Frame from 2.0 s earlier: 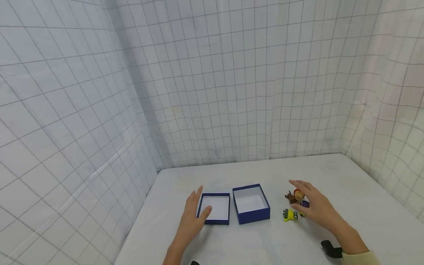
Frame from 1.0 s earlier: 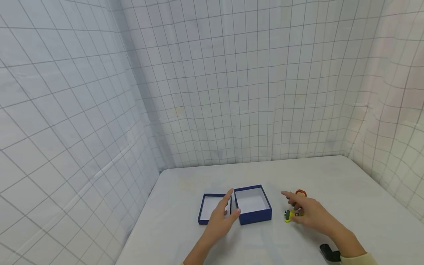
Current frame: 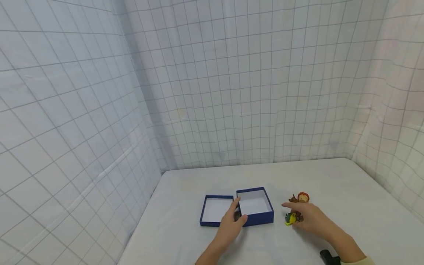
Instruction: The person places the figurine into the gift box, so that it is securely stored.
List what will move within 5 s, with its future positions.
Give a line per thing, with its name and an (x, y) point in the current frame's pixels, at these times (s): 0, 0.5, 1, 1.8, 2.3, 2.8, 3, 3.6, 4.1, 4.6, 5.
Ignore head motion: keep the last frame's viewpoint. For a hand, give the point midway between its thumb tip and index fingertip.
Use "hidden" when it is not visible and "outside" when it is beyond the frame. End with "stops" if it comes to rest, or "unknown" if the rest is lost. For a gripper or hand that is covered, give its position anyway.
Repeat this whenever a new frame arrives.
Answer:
yellow minion figurine: (291, 219) (290, 220) (290, 217) (286, 213) (285, 210) (284, 209) (283, 208) (280, 203) (273, 201) (264, 200) (258, 202)
right hand: (280, 216) (278, 215) (277, 214) (277, 212) (277, 207) (275, 206) (274, 205) (271, 199) (266, 196) (255, 196) (251, 197)

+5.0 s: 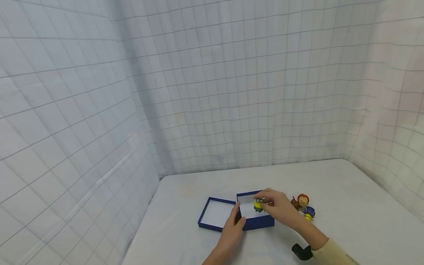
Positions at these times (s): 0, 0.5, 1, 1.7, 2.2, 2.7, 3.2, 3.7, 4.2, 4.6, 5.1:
yellow minion figurine: (258, 205) (253, 209) (249, 212) (248, 214) stops
right hand: (251, 200) (244, 204) (240, 206) (240, 209) (240, 211) (241, 212) (242, 212) (243, 206) (246, 201) (252, 197) (271, 194)

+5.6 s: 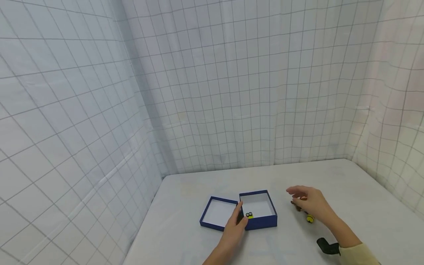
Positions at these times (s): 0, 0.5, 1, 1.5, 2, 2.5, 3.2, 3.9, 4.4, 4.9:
brown animal figurine: (297, 206) (297, 206) (298, 204) (296, 206) (294, 205) (292, 201) (289, 200) (285, 196) (283, 194) (280, 197)
right hand: (282, 194) (285, 202) (287, 207) (286, 210) (284, 205) (283, 198) (280, 196) (277, 192) (275, 191) (272, 194)

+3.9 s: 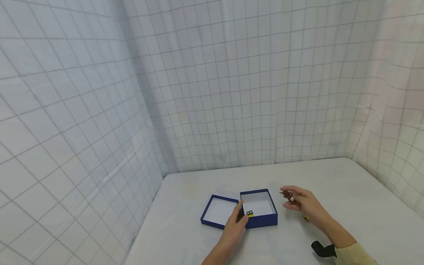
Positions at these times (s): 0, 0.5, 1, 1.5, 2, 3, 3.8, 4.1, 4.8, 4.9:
brown animal figurine: (288, 195) (286, 193) (282, 196) (280, 195) (276, 195) (265, 196) (259, 199) (259, 201) (258, 204) (258, 204)
right hand: (279, 191) (277, 190) (274, 193) (271, 194) (266, 195) (255, 192) (251, 197) (249, 197) (249, 202) (249, 203)

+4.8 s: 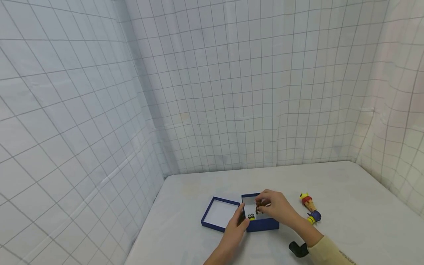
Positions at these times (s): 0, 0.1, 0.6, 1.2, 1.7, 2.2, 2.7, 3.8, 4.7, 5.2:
brown animal figurine: (259, 206) (259, 207) (260, 210) (260, 212) stops
right hand: (249, 204) (249, 205) (250, 209) (250, 213) (251, 211) (251, 211) (252, 208) (265, 203) (287, 203) (293, 210)

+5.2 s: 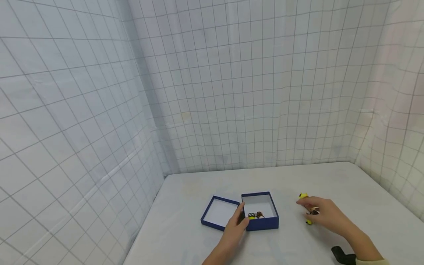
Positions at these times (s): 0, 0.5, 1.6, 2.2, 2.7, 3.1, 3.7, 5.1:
yellow and blue minion figurine: (312, 216) (311, 216) (309, 212) (303, 210) (299, 209) (298, 209) (294, 209) (282, 203)
right hand: (292, 210) (297, 220) (297, 213) (292, 209) (288, 208) (286, 208) (283, 209) (271, 198)

